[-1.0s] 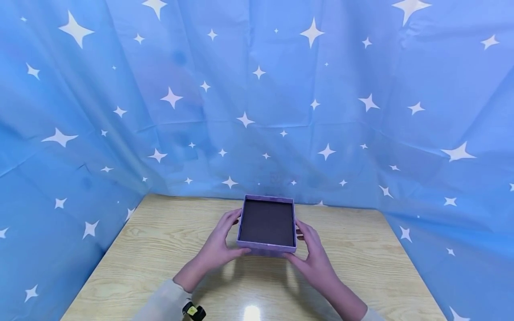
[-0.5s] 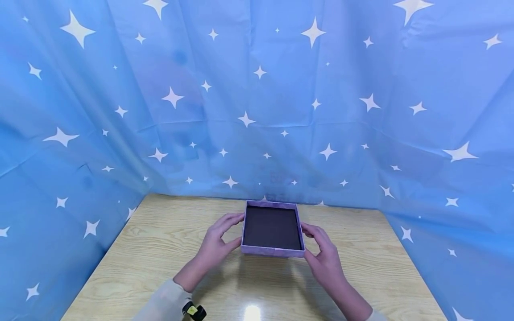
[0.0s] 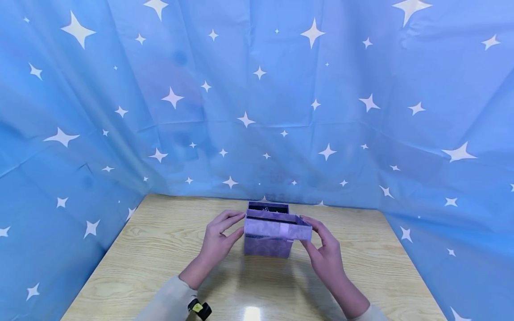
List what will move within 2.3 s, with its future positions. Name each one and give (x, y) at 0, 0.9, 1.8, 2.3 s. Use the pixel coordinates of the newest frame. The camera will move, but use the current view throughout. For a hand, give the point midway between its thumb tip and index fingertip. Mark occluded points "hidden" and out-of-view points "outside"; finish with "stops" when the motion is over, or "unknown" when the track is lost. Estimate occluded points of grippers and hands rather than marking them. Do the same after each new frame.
purple gift box lid with ribbon bow: (278, 226) (272, 210) (269, 218) (268, 222)
left hand: (254, 222) (259, 208) (257, 214) (257, 218)
right hand: (311, 228) (307, 208) (299, 215) (298, 220)

